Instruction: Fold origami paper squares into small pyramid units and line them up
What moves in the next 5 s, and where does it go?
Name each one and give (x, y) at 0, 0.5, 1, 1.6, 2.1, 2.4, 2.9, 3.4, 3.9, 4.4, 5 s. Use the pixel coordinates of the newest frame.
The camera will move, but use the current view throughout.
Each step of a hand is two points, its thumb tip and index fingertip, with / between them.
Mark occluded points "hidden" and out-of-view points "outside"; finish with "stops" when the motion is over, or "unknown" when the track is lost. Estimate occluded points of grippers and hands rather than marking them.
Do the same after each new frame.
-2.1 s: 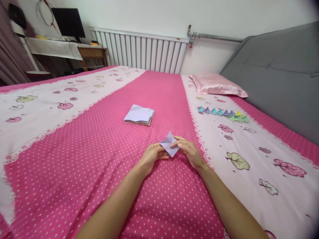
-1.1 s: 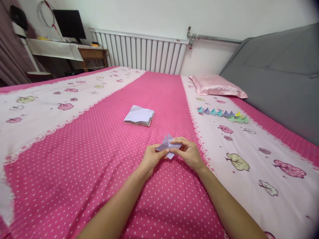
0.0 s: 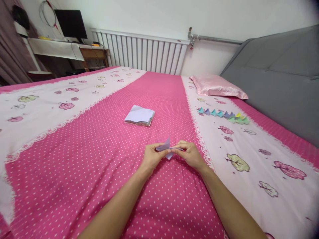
lavender origami paper: (167, 147) (166, 148) (168, 149) (171, 152) (169, 150) (172, 148) (172, 152) (174, 155) (170, 148) (172, 149) (178, 148)
left hand: (173, 149)/(171, 149) (171, 148)/(169, 151) (172, 150)/(171, 150) (164, 149)/(169, 149) (169, 152)/(167, 148) (172, 150)/(173, 150) (171, 150)/(171, 157) (172, 148)/(172, 157) (168, 144)/(170, 150) (169, 145)/(170, 153) (181, 157)/(178, 145)
right hand: (172, 149)/(170, 150) (174, 148)/(174, 156) (171, 150)/(170, 145) (174, 147)/(171, 146) (172, 150)/(172, 148) (174, 147)/(176, 146) (173, 146)/(174, 146) (176, 141)/(179, 149) (175, 147)/(171, 140) (173, 150)/(170, 142) (177, 148)/(172, 145)

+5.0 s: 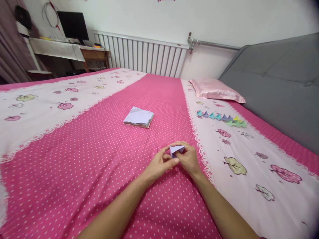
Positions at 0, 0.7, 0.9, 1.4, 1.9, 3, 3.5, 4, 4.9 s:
lavender origami paper: (176, 151) (166, 154) (168, 152) (172, 154) stops
left hand: (179, 159)/(176, 148) (168, 153)/(172, 150) (171, 151)/(176, 148) (179, 159)/(180, 166) (180, 162)/(179, 169) (167, 156)/(169, 159) (164, 152)/(164, 154) (166, 153)/(165, 154) (160, 155)/(165, 152)
right hand: (175, 150)/(170, 147) (171, 151)/(163, 144) (169, 152)/(166, 138) (174, 146)/(173, 150) (171, 147)/(172, 151) (176, 162)/(169, 156) (172, 154)/(171, 152) (170, 154)/(169, 152) (179, 159)/(168, 151)

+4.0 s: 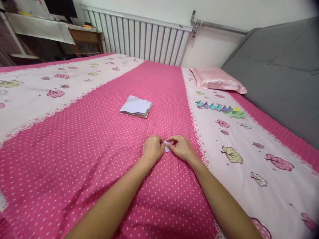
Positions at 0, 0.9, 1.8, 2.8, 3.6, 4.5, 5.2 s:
left hand: (163, 143)/(162, 144) (157, 145)/(163, 142) (166, 143)/(165, 141) (167, 143)/(167, 141) (167, 144)/(167, 144) (166, 144)/(168, 143) (164, 145)/(169, 144)
right hand: (167, 144)/(166, 142) (176, 149)/(166, 141) (168, 142)/(166, 138) stops

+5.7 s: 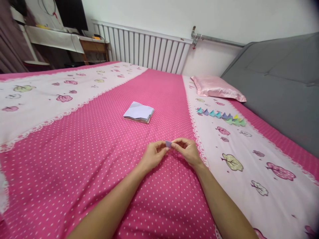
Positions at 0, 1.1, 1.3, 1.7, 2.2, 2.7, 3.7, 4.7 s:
left hand: (171, 149)/(173, 147) (177, 151)/(177, 143) (176, 149)/(177, 147) (172, 148)/(174, 143) (175, 149)/(174, 154) (174, 152)/(174, 157) (165, 145)/(167, 146) (164, 148)/(167, 147)
right hand: (172, 145)/(172, 143) (173, 146)/(170, 143) (171, 146)/(166, 142) (171, 145)/(164, 140) (169, 146)/(169, 145) (170, 145)/(172, 148) (168, 146)/(167, 146) (167, 149)/(166, 147)

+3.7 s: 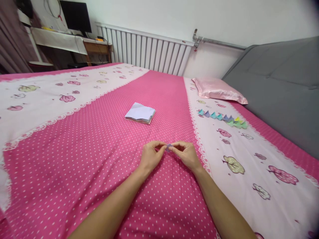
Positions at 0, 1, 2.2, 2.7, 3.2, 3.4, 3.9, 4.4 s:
left hand: (166, 146)/(168, 147) (165, 149)/(168, 148) (162, 149)/(164, 150) (162, 149)/(164, 151) (164, 154)/(164, 152) stops
right hand: (170, 147)/(168, 147) (168, 150)/(167, 148) (173, 149)/(170, 149) (175, 151)/(171, 151) (172, 155)/(165, 154) (171, 154)/(166, 155) (170, 152)/(165, 150) (168, 153)/(165, 151)

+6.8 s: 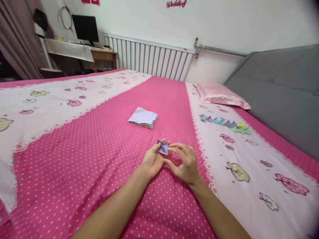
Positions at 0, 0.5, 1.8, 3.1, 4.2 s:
lavender origami paper: (162, 147) (163, 148) (212, 149) (210, 159) (227, 122)
left hand: (160, 143)/(165, 141) (160, 141)/(167, 141) (171, 153)/(170, 147) (171, 154)/(172, 153) (210, 146)/(209, 144)
right hand: (167, 158)/(168, 149) (167, 157)/(167, 151) (216, 160)/(213, 159) (215, 170)/(211, 167) (234, 124)/(230, 123)

